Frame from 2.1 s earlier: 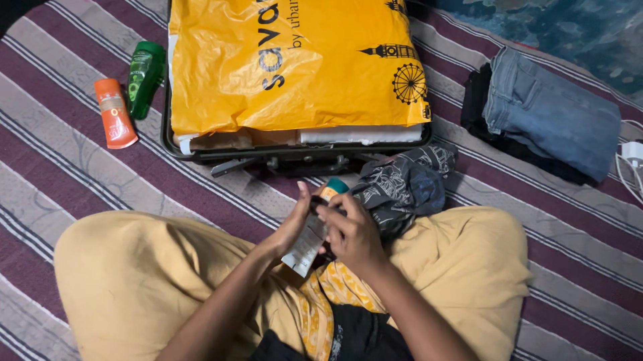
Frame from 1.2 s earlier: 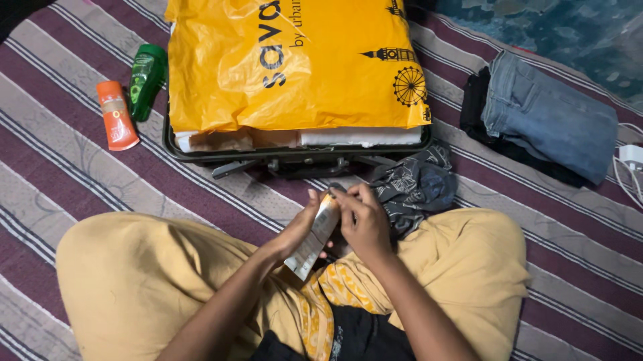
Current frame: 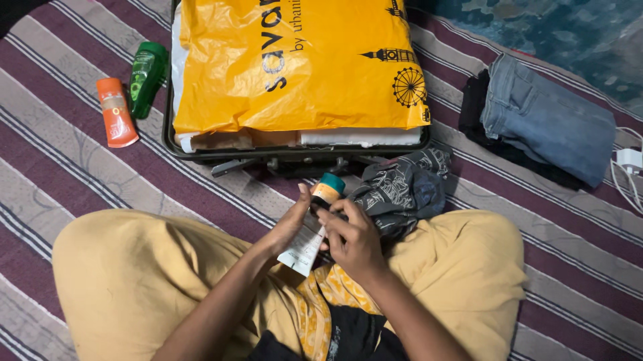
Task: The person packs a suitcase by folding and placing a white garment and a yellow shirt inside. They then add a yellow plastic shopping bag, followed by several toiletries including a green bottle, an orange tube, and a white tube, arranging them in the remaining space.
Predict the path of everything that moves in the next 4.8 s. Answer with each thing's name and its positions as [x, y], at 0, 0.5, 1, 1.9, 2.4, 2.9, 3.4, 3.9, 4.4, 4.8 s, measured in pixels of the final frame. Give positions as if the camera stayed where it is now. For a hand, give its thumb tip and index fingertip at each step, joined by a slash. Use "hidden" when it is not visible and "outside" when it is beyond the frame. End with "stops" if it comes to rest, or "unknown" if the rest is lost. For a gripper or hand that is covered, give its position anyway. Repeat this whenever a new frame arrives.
white tube with teal cap: [311, 228] [310, 227] [312, 221] [318, 207] [326, 214] [322, 206] [310, 211] [309, 211] [310, 215] [312, 206]
dark grey patterned cloth: [402, 191] [406, 189] [409, 190] [409, 190] [410, 188] [409, 193] [388, 195] [387, 195] [396, 193] [386, 196]
left hand: [301, 188]/[331, 192] [298, 188]/[326, 195] [327, 212]/[325, 191] [331, 223]/[336, 201] [327, 229]/[334, 198] [334, 216]/[332, 200] [298, 186]/[320, 191] [298, 185]/[318, 191] [314, 193]/[311, 191] [307, 188]/[316, 185]
right hand: [333, 225]/[321, 211] [339, 213]/[325, 195] [349, 205]/[339, 184] [339, 205]/[342, 183] [342, 205]/[332, 189] [369, 187]/[364, 179] [314, 241]/[308, 237] [320, 240]/[310, 236] [360, 209]/[362, 195] [314, 241]/[308, 234]

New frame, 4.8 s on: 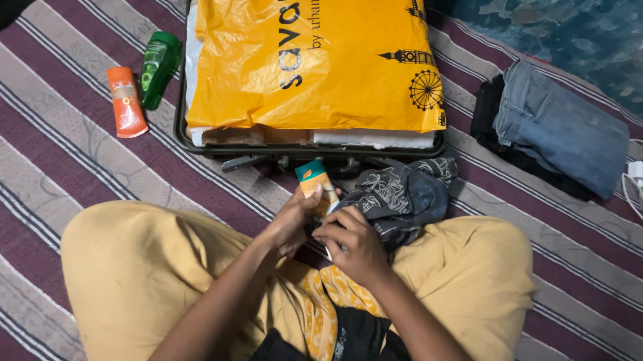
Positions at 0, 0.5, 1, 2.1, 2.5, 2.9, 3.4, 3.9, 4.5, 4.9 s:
white tube with teal cap: [323, 205] [335, 220] [327, 214] [323, 246] [321, 253] [321, 248] [327, 234] [336, 222] [340, 224] [324, 221]
dark grey patterned cloth: [400, 199] [415, 195] [404, 199] [405, 197] [401, 197] [401, 198] [399, 204] [399, 203] [399, 202] [406, 202]
left hand: [319, 187]/[328, 184] [324, 191]/[336, 193] [315, 181]/[334, 193] [332, 202]/[346, 221] [334, 209]/[343, 225] [334, 207]/[344, 222] [341, 207]/[341, 202] [339, 243]/[347, 197] [336, 247]/[356, 205] [324, 191]/[349, 207]
right hand: [324, 240]/[319, 233] [350, 210]/[349, 201] [327, 224]/[322, 218] [351, 193]/[347, 195] [346, 198]/[341, 196] [351, 209]/[344, 193] [410, 184]/[388, 183] [360, 208]/[346, 195] [360, 201]/[349, 202] [381, 198]/[371, 202]

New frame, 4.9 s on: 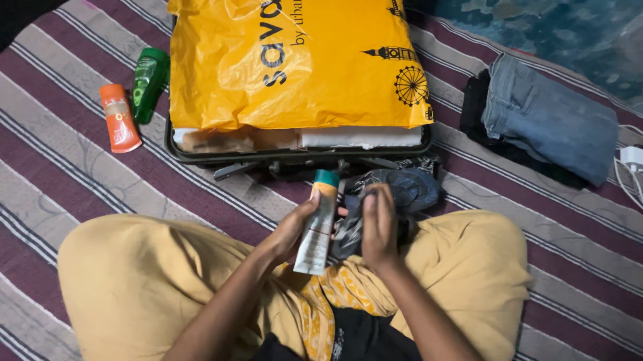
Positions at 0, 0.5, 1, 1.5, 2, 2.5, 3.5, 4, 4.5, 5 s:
white tube with teal cap: [318, 224] [314, 235] [324, 208] [294, 185] [255, 143] [238, 133] [241, 142] [241, 142] [240, 137] [245, 138]
dark grey patterned cloth: [400, 201] [396, 203] [384, 204] stops
left hand: [317, 194]/[343, 209] [316, 192]/[338, 204] [338, 223]/[331, 193] [297, 202]/[283, 169] [239, 155]/[232, 134] [223, 148]/[224, 132] [231, 147]/[223, 127] [231, 150]/[225, 128] [233, 144]/[226, 126] [134, 112]/[146, 121]
right hand: [373, 198]/[364, 202] [321, 218]/[337, 179] [344, 220]/[338, 186] [328, 197]/[328, 169] [283, 156]/[284, 128] [276, 148]/[264, 124] [249, 163]/[250, 145] [249, 164]/[252, 148] [255, 170]/[259, 136] [303, 200]/[301, 175]

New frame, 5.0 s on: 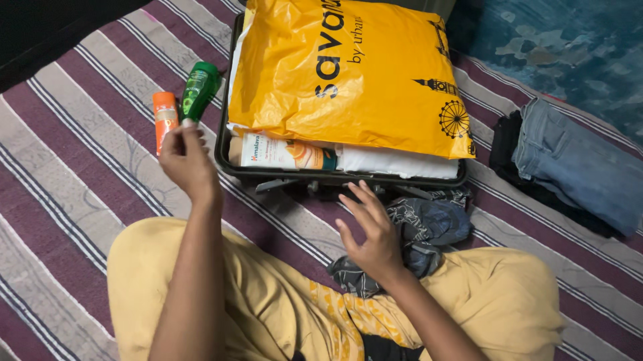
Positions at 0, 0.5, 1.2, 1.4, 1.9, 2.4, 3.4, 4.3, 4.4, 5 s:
orange tube: [166, 119] [164, 128] [162, 131] [168, 132] [153, 132] [282, 187] [351, 242] [348, 255] [347, 255] [352, 243]
left hand: [188, 122]/[197, 130] [179, 144]/[162, 143] [183, 148]/[161, 156] [178, 149]/[166, 156] [135, 137]/[141, 144] [256, 152]/[263, 165] [341, 202]/[365, 217] [363, 232]/[367, 221] [365, 230]/[371, 222] [355, 220]/[360, 213]
right hand: [340, 221]/[342, 197] [372, 230]/[370, 212] [373, 223]/[372, 213] [368, 226]/[369, 216] [350, 274]/[357, 243] [381, 253]/[382, 230] [356, 236]/[356, 221] [368, 219]/[373, 212] [368, 219]/[374, 212] [377, 215]/[378, 211]

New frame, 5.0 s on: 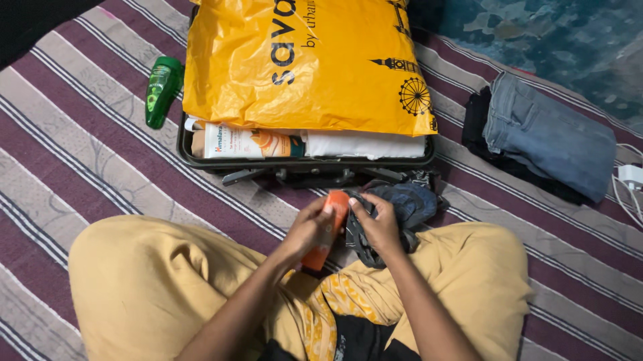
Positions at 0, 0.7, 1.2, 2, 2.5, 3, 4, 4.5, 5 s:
orange tube: [325, 231] [317, 211] [321, 223] [326, 237] [315, 222] [321, 236] [311, 223] [305, 217] [306, 209]
dark grey patterned cloth: [398, 213] [376, 216] [387, 217] [398, 214] [386, 212] [393, 215] [390, 212] [383, 214] [371, 215]
left hand: [328, 208]/[335, 201] [305, 192]/[316, 180] [314, 197]/[328, 186] [332, 209]/[341, 207] [310, 190]/[338, 203] [317, 196]/[341, 207] [299, 183]/[335, 194] [288, 183]/[312, 189] [290, 186]/[315, 201]
right hand: [352, 201]/[354, 198] [313, 251]/[310, 238] [324, 226]/[323, 212] [349, 205]/[351, 198] [324, 237]/[313, 224] [336, 210]/[334, 193] [329, 216]/[330, 198] [339, 219]/[335, 214] [304, 255]/[295, 232]

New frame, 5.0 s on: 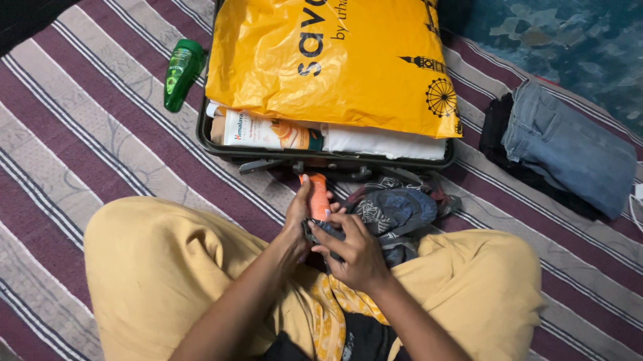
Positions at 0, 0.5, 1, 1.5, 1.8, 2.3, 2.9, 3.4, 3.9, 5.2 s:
orange tube: [318, 204] [315, 205] [315, 204] [315, 212] [327, 216] [325, 229] [323, 240] [323, 222] stops
left hand: [305, 179]/[328, 196] [300, 177]/[320, 189] [304, 181]/[325, 199] [299, 186]/[320, 191] [313, 182]/[343, 202] [311, 182]/[346, 200] [325, 185]/[344, 207] [310, 182]/[338, 199] [313, 186]/[340, 198] [319, 187]/[339, 197]
right hand: [318, 248]/[311, 224] [331, 248]/[315, 222] [318, 253]/[319, 234] [348, 229]/[341, 205] [334, 242]/[320, 225] [337, 218]/[332, 197] [337, 217]/[340, 190] [332, 224]/[339, 196] [333, 220]/[329, 193] [339, 216]/[337, 190]

